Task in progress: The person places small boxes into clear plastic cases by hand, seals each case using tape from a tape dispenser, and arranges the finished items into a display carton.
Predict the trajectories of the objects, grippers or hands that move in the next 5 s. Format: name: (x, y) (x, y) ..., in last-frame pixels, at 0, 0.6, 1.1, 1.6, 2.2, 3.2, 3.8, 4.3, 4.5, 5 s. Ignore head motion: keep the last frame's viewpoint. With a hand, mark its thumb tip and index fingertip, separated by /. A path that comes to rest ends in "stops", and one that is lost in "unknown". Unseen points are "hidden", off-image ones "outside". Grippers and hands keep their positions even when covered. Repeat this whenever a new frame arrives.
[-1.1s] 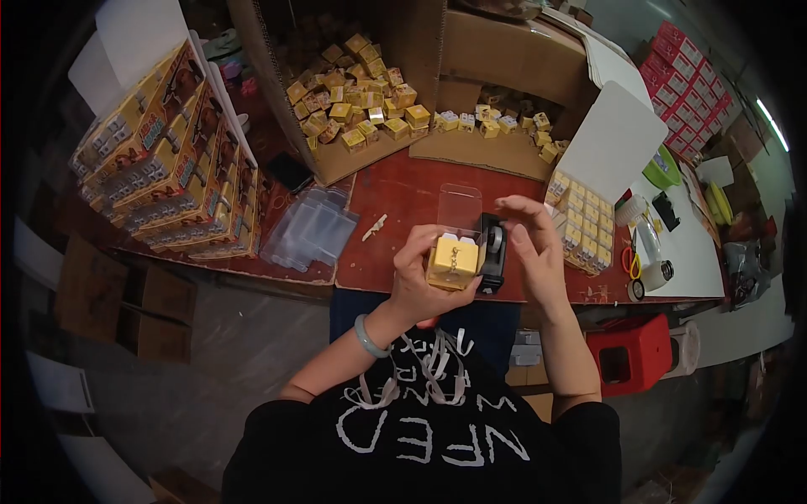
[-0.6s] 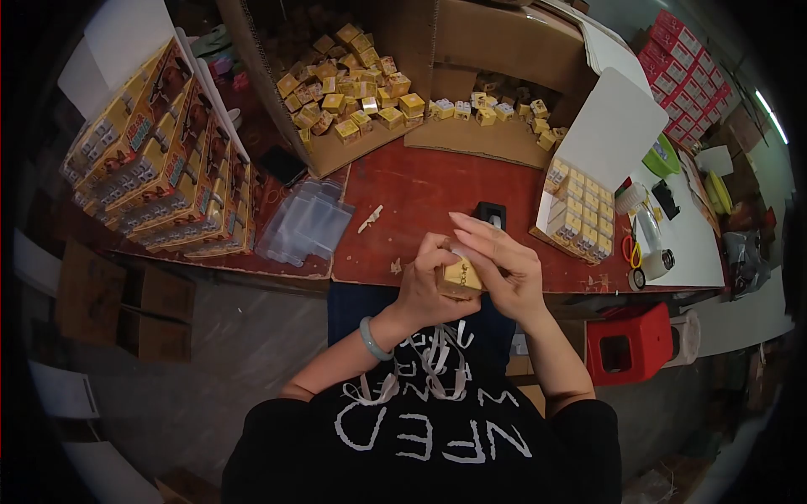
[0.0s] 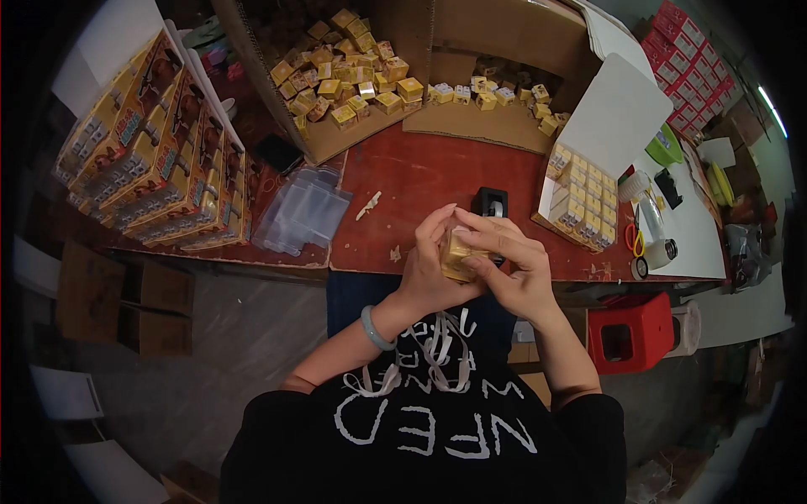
clear plastic case with yellow boxes: (460, 253) (457, 257) (459, 260) (478, 287) (468, 280) (469, 286) (491, 309) (500, 314) (502, 340) (518, 330)
strip of clear tape: hidden hidden hidden hidden (492, 251) (525, 285) (510, 281) hidden hidden hidden
left hand: (490, 271)/(448, 206) (479, 273)/(449, 213) (495, 276)/(451, 218) (482, 285)/(491, 261) (471, 297)/(473, 290) (483, 288)/(483, 262) (514, 322)/(519, 275) (518, 305)/(516, 252) (504, 334)/(530, 275) (496, 303)/(564, 279)
right hand: (468, 264)/(462, 231) (470, 263)/(463, 247) (473, 270)/(460, 254) (485, 279)/(489, 274) (496, 250)/(493, 250) (531, 279)/(530, 280) (519, 297)/(502, 263) (527, 266)/(533, 228) (542, 379)/(515, 323) (540, 348)/(509, 285)

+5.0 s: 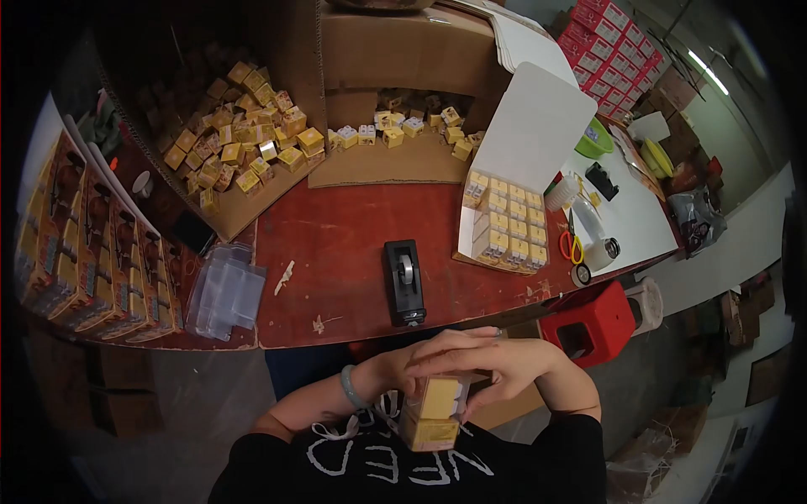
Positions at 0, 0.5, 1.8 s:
clear plastic case with yellow boxes: (434, 409) (484, 205) (478, 207)
left hand: (404, 392)/(484, 339) (438, 334)/(461, 336) (255, 293)/(217, 275)
right hand: (462, 420)/(412, 375) (490, 210)/(487, 188) (467, 206)/(478, 173)

